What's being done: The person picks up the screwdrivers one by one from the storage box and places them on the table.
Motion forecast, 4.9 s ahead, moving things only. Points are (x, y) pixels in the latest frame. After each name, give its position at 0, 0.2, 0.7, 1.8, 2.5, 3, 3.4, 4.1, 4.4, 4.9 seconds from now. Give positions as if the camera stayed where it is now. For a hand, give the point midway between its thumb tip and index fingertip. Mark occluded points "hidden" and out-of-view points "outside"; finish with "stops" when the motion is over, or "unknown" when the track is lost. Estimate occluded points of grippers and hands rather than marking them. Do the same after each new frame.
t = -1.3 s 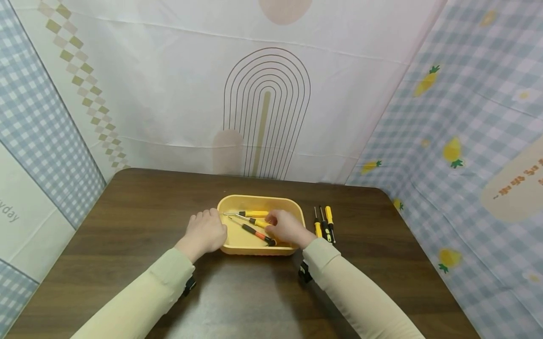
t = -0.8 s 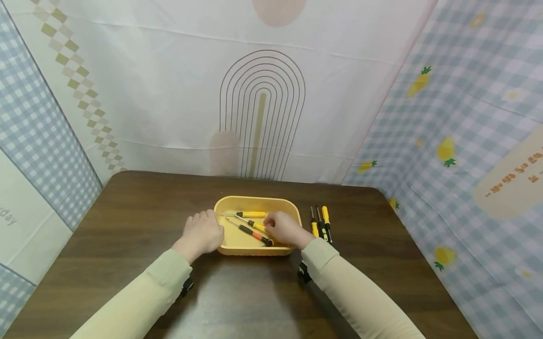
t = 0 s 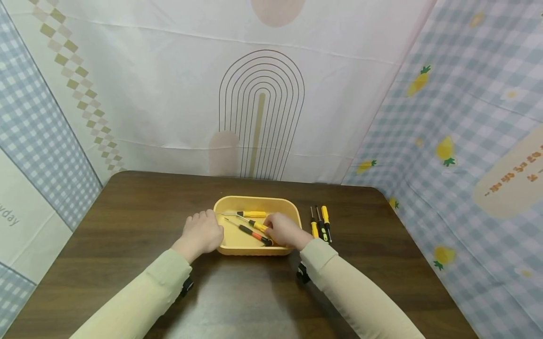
yellow screwdriver with black collar: (255, 224) (255, 221) (267, 206) (300, 202) (318, 207) (330, 213) (333, 217) (335, 222) stops
right hand: (267, 230) (269, 228) (276, 216) (306, 211) (323, 216) (334, 220) (337, 224) (340, 231) stops

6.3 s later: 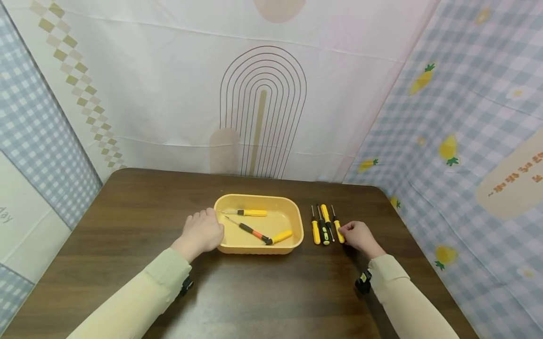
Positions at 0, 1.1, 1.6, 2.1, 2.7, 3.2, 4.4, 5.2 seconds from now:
right hand: (342, 231) (341, 218) (319, 211) (301, 216) (283, 225) (277, 231) (276, 238) (277, 238)

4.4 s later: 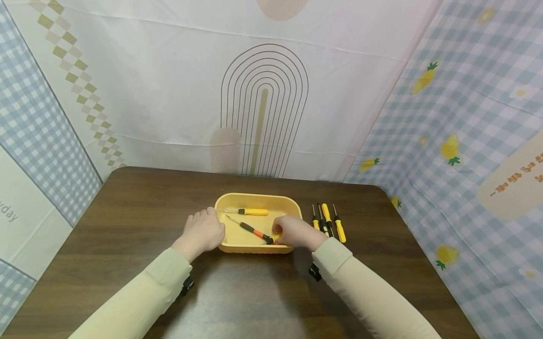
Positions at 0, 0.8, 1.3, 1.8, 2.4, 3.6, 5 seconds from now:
yellow screwdriver with black collar: (276, 238) (270, 237) (270, 232) (272, 221) (285, 210) (307, 210) (322, 217)
right hand: (276, 237) (278, 238) (277, 235) (278, 226) (288, 216) (309, 215) (323, 222)

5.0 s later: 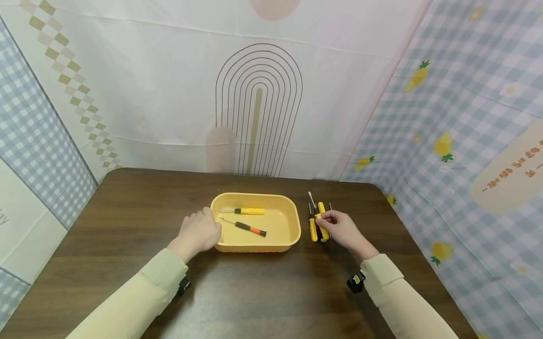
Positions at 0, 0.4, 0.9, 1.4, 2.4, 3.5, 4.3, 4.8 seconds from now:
yellow screwdriver with black collar: (318, 216) (321, 218) (324, 217) (333, 216) (343, 225) (342, 226) (344, 222) (343, 220)
right hand: (319, 220) (322, 220) (326, 220) (335, 219) (345, 228) (346, 231) (347, 225) (349, 216)

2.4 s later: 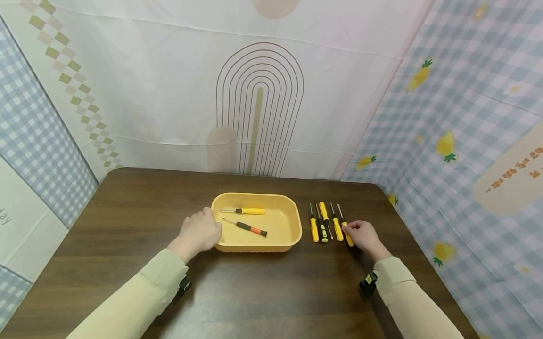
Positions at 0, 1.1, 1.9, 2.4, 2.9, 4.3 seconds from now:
right hand: (346, 228) (347, 231) (349, 225) (350, 216) (328, 209) (316, 211)

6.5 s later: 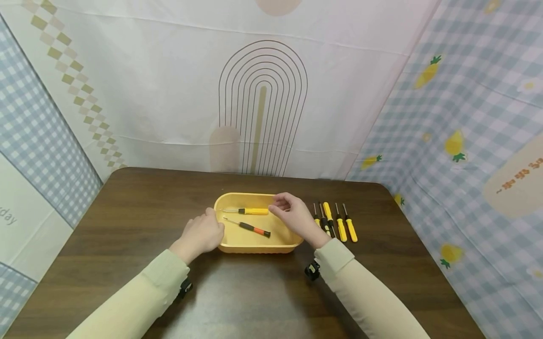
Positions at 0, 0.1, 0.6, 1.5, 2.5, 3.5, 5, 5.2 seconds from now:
black and orange screwdriver: (249, 227) (249, 227) (249, 227) (249, 227) (270, 204) (321, 196) (357, 215) (358, 221)
right hand: (273, 203) (271, 204) (262, 212) (260, 230) (279, 213) (324, 208) (359, 225) (361, 228)

